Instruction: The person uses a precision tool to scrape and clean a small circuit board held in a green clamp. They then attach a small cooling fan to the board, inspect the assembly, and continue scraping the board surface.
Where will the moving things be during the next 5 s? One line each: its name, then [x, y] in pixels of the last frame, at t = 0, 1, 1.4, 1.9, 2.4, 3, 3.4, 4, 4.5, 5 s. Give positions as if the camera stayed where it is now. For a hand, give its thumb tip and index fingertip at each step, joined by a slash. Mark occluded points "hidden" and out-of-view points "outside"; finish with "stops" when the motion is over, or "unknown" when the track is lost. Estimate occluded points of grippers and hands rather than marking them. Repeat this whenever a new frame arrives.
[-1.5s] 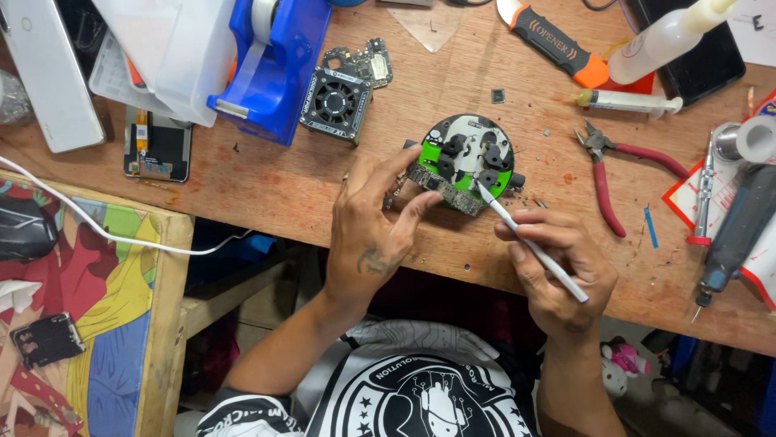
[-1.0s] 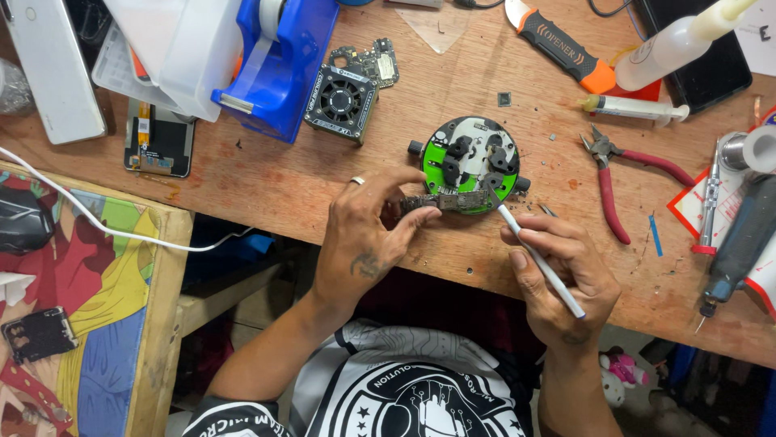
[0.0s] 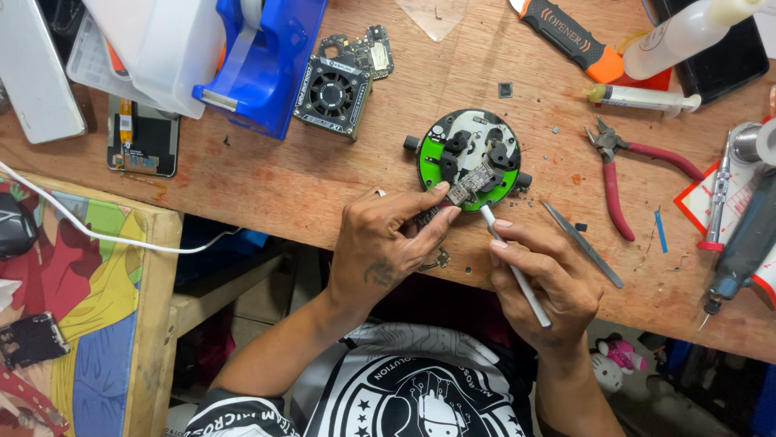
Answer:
right hand: [494, 251]/[499, 244] [485, 259]/[484, 248] [485, 258]/[485, 249] stops

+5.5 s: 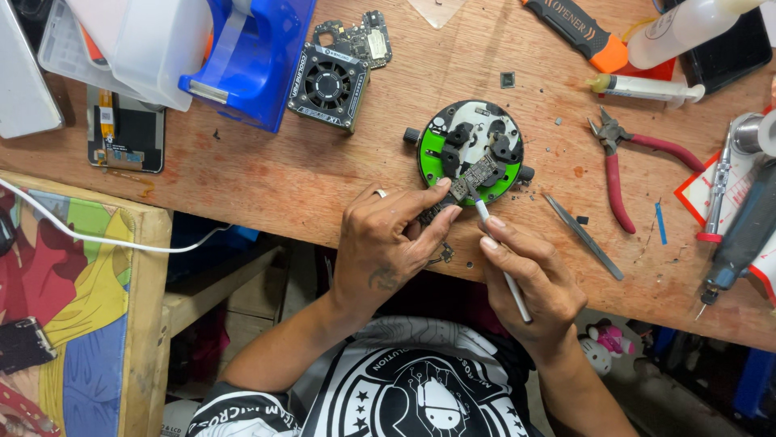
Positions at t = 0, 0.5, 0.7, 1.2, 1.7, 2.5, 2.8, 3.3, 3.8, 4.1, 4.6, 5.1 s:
narrow dark circuit board: [462, 188] [462, 191] [462, 188] [461, 188] [461, 190] [484, 234] [471, 189] stops
silver-handled precision knife: [500, 251] [500, 253] [501, 250] [509, 253] [538, 259] [569, 236] [633, 211] [595, 163] [578, 171] [575, 171] [573, 168] [584, 162]
left hand: [455, 216]/[446, 183] [455, 218]/[447, 188] [455, 216]/[447, 187] [453, 214]/[446, 184] [450, 215]/[447, 186] [463, 247]/[472, 219] [451, 197]/[456, 180] [466, 205]/[467, 169] [461, 210]/[466, 172] [461, 205]/[466, 170] stops
right hand: [486, 245]/[488, 238] [485, 250]/[484, 245] [490, 248]/[488, 240] [491, 243]/[495, 239] [516, 241]/[527, 240] [520, 238]/[543, 215] [596, 207]/[612, 168] [587, 167]/[604, 148] [572, 179]/[594, 159] [572, 176]/[593, 153] [573, 174]/[591, 151] [594, 164]/[604, 143]

